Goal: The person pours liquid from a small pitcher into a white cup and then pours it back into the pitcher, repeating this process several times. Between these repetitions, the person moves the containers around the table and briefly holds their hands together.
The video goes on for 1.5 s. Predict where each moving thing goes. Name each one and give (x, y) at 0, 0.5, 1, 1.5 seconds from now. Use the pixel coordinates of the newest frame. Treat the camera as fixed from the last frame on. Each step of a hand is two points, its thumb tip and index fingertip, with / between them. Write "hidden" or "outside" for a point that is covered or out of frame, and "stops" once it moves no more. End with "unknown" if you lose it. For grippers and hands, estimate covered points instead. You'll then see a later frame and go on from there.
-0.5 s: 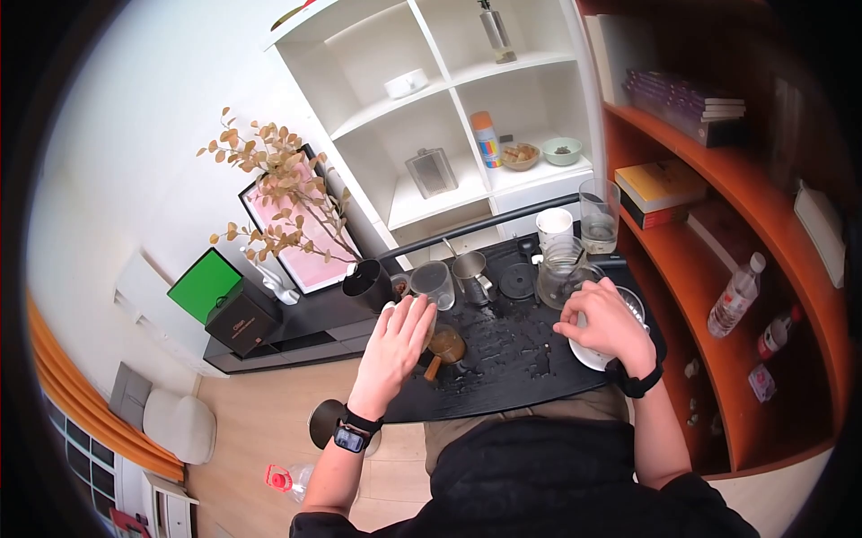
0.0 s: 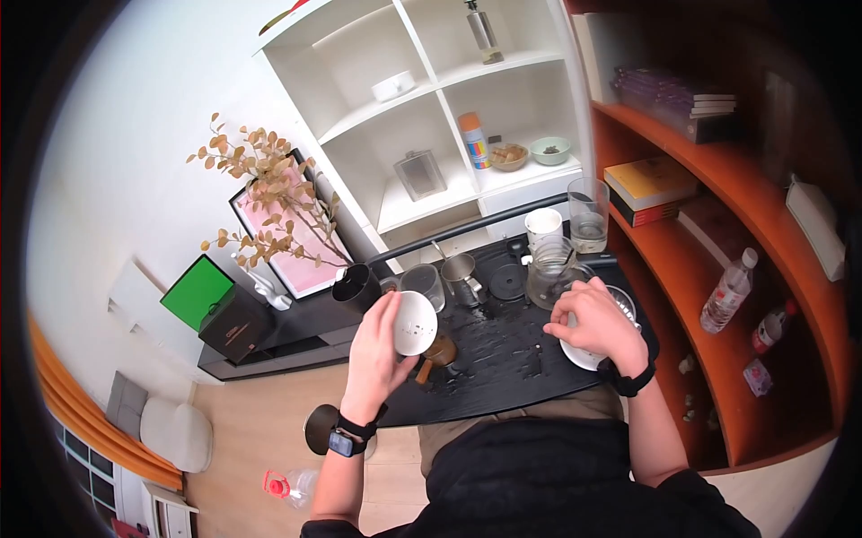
small white cup: (414, 324) (460, 321) (485, 328) (484, 329)
left hand: (410, 354)/(399, 292) (478, 348)/(435, 292) (504, 350)/(466, 302) (504, 355)/(473, 297)

